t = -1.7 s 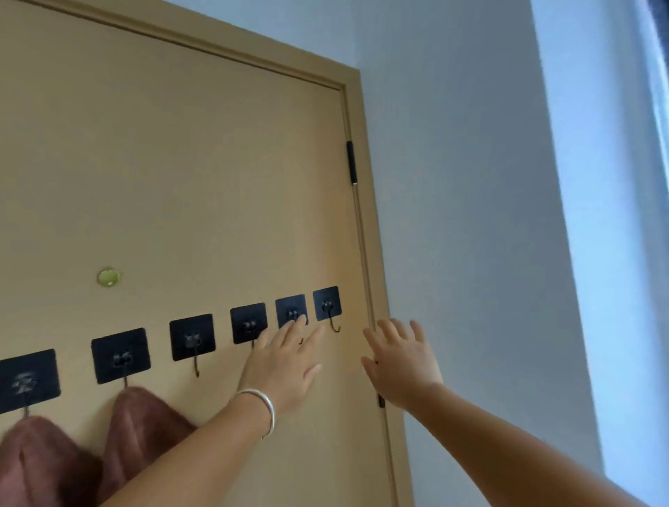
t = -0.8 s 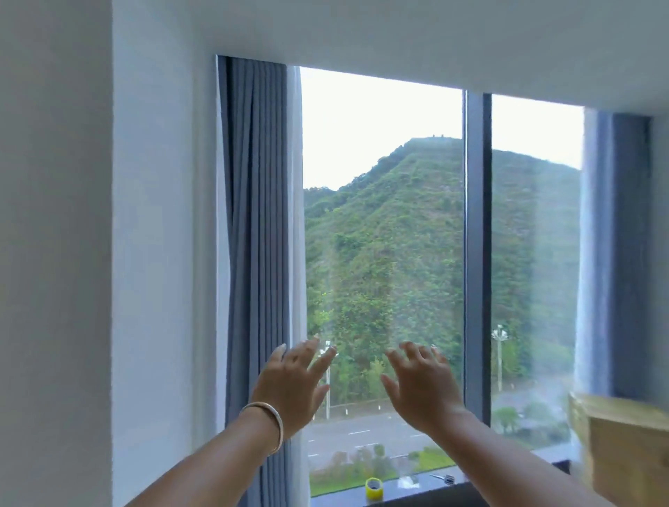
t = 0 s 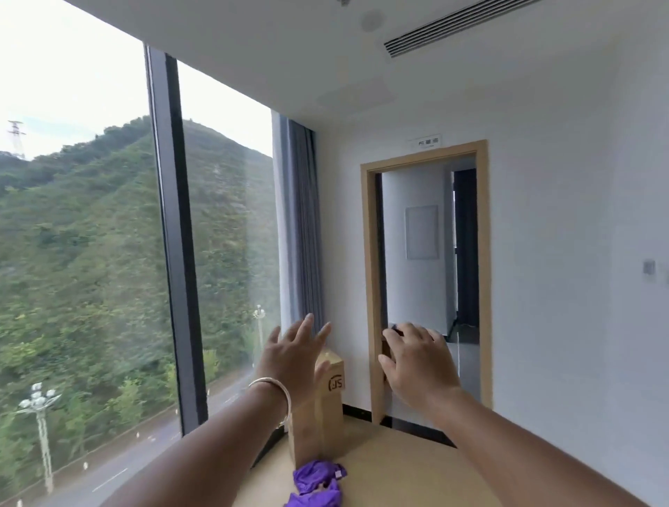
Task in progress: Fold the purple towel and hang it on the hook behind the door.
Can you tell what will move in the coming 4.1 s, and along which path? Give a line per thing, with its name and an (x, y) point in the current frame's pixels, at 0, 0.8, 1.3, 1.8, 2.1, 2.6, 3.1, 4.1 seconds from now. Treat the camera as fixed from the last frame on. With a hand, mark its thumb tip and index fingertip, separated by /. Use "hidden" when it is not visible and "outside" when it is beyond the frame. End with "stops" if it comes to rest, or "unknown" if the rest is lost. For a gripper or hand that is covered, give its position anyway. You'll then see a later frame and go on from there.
left hand: (330, 358)/(330, 317) (458, 310)/(455, 285) (472, 301)/(469, 282) (444, 291)/(439, 277) (417, 288)/(412, 277) (357, 288)/(351, 279) (307, 316)/(297, 310) (327, 468)/(316, 473)
right hand: (380, 351)/(385, 333) (482, 307)/(487, 291) (493, 297)/(493, 285) (464, 289)/(462, 279) (433, 283)/(431, 275) (373, 284)/(370, 277) (319, 310)/(312, 306) (334, 446)/(326, 447)

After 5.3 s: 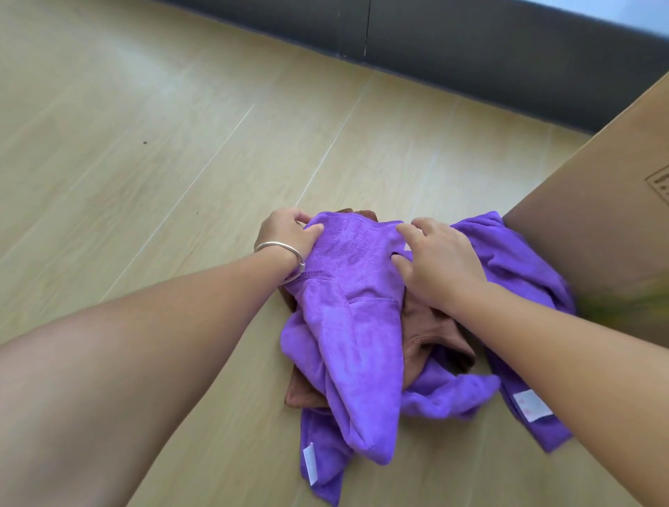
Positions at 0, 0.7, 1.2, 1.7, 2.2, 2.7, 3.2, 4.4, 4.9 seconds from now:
purple towel: (352, 319) (244, 164) hidden hidden hidden hidden hidden hidden outside
left hand: (321, 225)/(314, 225) outside unknown
right hand: (395, 253)/(400, 226) (386, 164)/(387, 179) unknown

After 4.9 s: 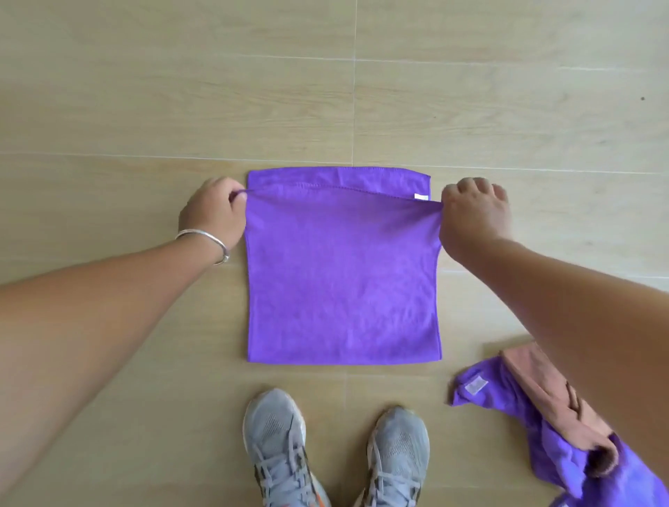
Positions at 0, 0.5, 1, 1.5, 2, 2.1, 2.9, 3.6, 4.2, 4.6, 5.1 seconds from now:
purple towel: (343, 270) (342, 274) (339, 193) (338, 195) (333, 188) (326, 182) hidden hidden hidden hidden hidden
left hand: (237, 194)/(240, 194) (307, 254)/(313, 219) (315, 201)/(316, 161) (291, 292)/(303, 259) (272, 275)/(275, 247) (255, 266)/(257, 238) unknown
right hand: (459, 215)/(451, 199) (380, 240)/(376, 213) (368, 184)/(370, 151) (372, 282)/(363, 252) (398, 260)/(382, 236) (398, 249)/(383, 227) unknown

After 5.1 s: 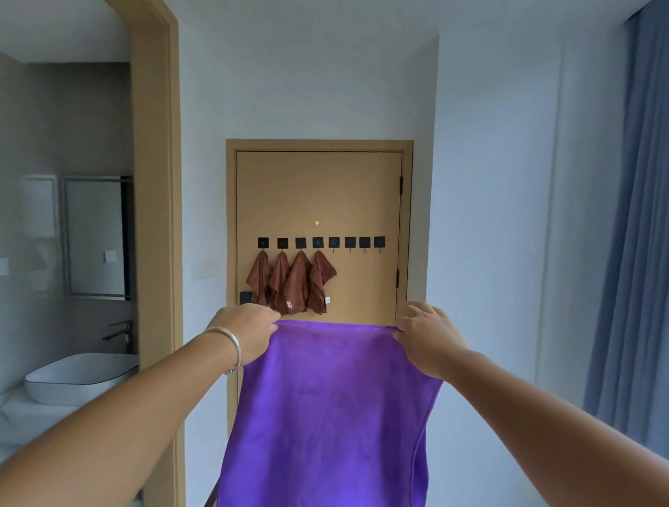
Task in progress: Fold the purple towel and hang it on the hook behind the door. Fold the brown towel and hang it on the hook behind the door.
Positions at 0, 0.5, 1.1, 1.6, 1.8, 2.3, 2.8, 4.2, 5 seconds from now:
purple towel: (329, 416) (320, 357) (345, 317) (339, 301) (333, 291) (330, 279) stops
left hand: (273, 318)/(269, 331) (282, 298)/(281, 306) (314, 276)/(311, 282) (315, 269)/(315, 269) (314, 261)/(315, 261) (306, 257)/(319, 255) (315, 252)/(328, 246) (322, 263)/(322, 264) (374, 259)/(375, 246)
right hand: (392, 326)/(393, 331) (364, 301)/(367, 307) (372, 279)/(372, 281) (363, 272)/(363, 273) (358, 262)/(357, 263) (353, 254)/(348, 249) (349, 251)/(339, 248) (345, 269)/(341, 262) (378, 262)/(383, 252)

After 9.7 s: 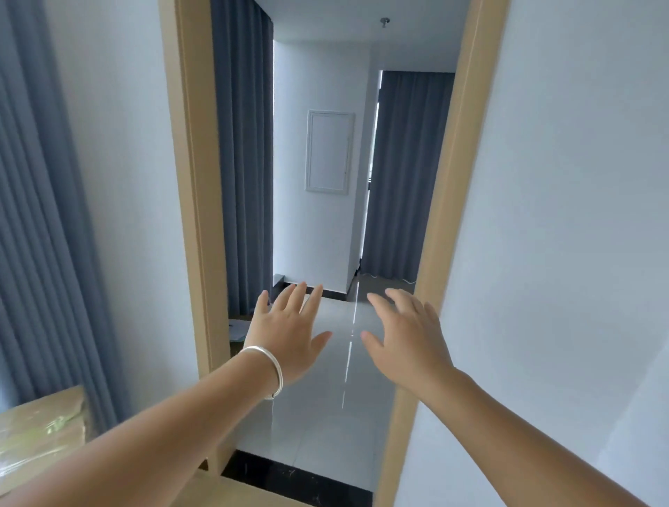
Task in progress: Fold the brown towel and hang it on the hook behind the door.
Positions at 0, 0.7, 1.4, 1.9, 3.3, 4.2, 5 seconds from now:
left hand: (331, 326)/(319, 279) (92, 337)/(50, 307) outside outside outside outside unknown
right hand: (366, 327)/(371, 291) (136, 320)/(125, 293) outside outside outside outside unknown

